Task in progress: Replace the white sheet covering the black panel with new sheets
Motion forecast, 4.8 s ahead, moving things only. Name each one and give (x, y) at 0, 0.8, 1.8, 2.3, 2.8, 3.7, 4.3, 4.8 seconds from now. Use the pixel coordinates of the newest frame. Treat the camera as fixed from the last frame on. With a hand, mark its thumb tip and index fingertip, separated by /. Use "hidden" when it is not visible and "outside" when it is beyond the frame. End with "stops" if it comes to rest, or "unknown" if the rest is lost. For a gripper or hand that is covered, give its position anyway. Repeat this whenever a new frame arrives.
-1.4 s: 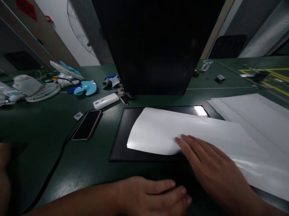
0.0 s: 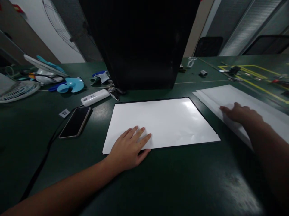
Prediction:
glossy white sheet: (158, 122) (122, 124) hidden hidden hidden hidden hidden hidden
translucent white sheet: hidden (166, 120) (158, 123) (157, 124) (157, 124) hidden hidden hidden
translucent white sheet: hidden (244, 120) (245, 111) (241, 110) (236, 108) (157, 125) (152, 124) (151, 125)
left hand: (147, 149)/(150, 135) (153, 168)/(163, 163) (149, 150)/(148, 143) (149, 150)/(148, 143) (149, 150)/(148, 143) (148, 151)/(146, 140) (137, 137)/(127, 123) (122, 123)/(109, 112)

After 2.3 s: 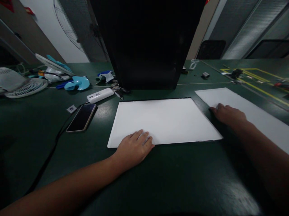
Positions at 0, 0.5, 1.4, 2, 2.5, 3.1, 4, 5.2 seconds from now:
translucent white sheet: (242, 110) (236, 108) (160, 121) (156, 120) (154, 121) (159, 121) stops
left hand: (152, 145)/(151, 139) (152, 145)/(151, 139) (151, 146)/(150, 136) (141, 133)/(132, 119) (126, 120)/(114, 110) (126, 120)/(118, 106) (128, 122)/(126, 109) (128, 126)/(128, 112)

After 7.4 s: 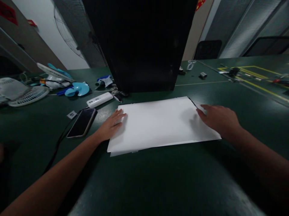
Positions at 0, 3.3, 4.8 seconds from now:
flat black panel: hidden (234, 142) (177, 134)
translucent white sheet: (158, 124) (258, 134) (264, 105)
left hand: (122, 123)/(126, 115) (209, 126)/(217, 122) (162, 159)/(169, 145)
right hand: (198, 111)/(202, 109) (279, 157)/(263, 137) (249, 112)/(254, 107)

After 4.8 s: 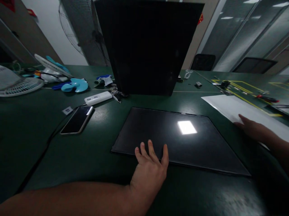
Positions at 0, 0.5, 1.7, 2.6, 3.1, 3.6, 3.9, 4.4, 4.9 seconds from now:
flat black panel: (174, 137) (158, 127) (157, 126) (157, 126) (157, 126) hidden hidden hidden hidden
translucent white sheet: hidden (243, 122) (249, 119) (203, 117) (231, 119) (162, 123) (160, 125) stops
translucent white sheet: (248, 116) (210, 114) (157, 125) (112, 137) (112, 137) (112, 137) (112, 137) hidden hidden
left hand: (158, 161)/(165, 147) (145, 152)/(153, 139) (148, 149)/(154, 143) (152, 150)/(159, 144) (148, 149)/(154, 143) (154, 151)/(161, 144) (152, 150)/(157, 144) (151, 151)/(154, 145) (138, 133)/(124, 118)
right hand: (236, 121)/(240, 117) (207, 134)/(198, 124) (230, 117)/(233, 119) (194, 125)/(189, 121) (213, 116)/(214, 119) (176, 140)/(167, 136) (171, 143)/(163, 138) (170, 144)/(162, 139) (194, 120)/(197, 119)

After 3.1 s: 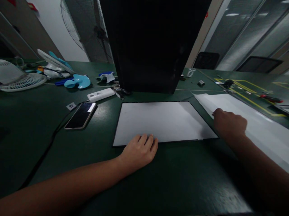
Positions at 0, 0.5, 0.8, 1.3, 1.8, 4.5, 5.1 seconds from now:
translucent white sheet: hidden (242, 131) (242, 131) (242, 131) (242, 131) (244, 128) (199, 120)
translucent white sheet: (235, 117) (165, 120) (164, 121) (163, 121) stops
left hand: (151, 145)/(157, 140) (157, 147)/(165, 140) (155, 146)/(161, 140) (154, 147)/(156, 141) (141, 129)/(127, 115) (146, 139)/(141, 125) (146, 142)/(140, 132)
right hand: (216, 114)/(217, 117) (179, 137)/(170, 133) (174, 140)/(166, 134) (173, 141)/(164, 136) (197, 118)/(200, 117) (213, 118)/(218, 116) (190, 129)/(185, 118)

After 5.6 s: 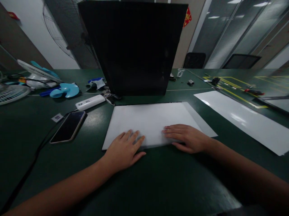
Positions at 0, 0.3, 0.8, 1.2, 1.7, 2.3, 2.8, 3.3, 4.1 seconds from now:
translucent white sheet: (159, 124) (153, 123) (154, 124) stops
left hand: (143, 153)/(143, 137) (139, 145)/(130, 141) (130, 132)/(119, 119) (128, 132)/(119, 121) (126, 132)/(119, 121) (129, 133)/(120, 121) (129, 132)/(120, 121) (128, 131)/(121, 120) (121, 122)/(119, 116)
right hand: (176, 145)/(163, 137) (183, 130)/(177, 119) (199, 149)/(185, 120) (199, 142)/(184, 123) (200, 137)/(187, 122) (202, 137)/(187, 121) (203, 139)/(188, 120) (201, 133)/(189, 118) (208, 113)/(214, 107)

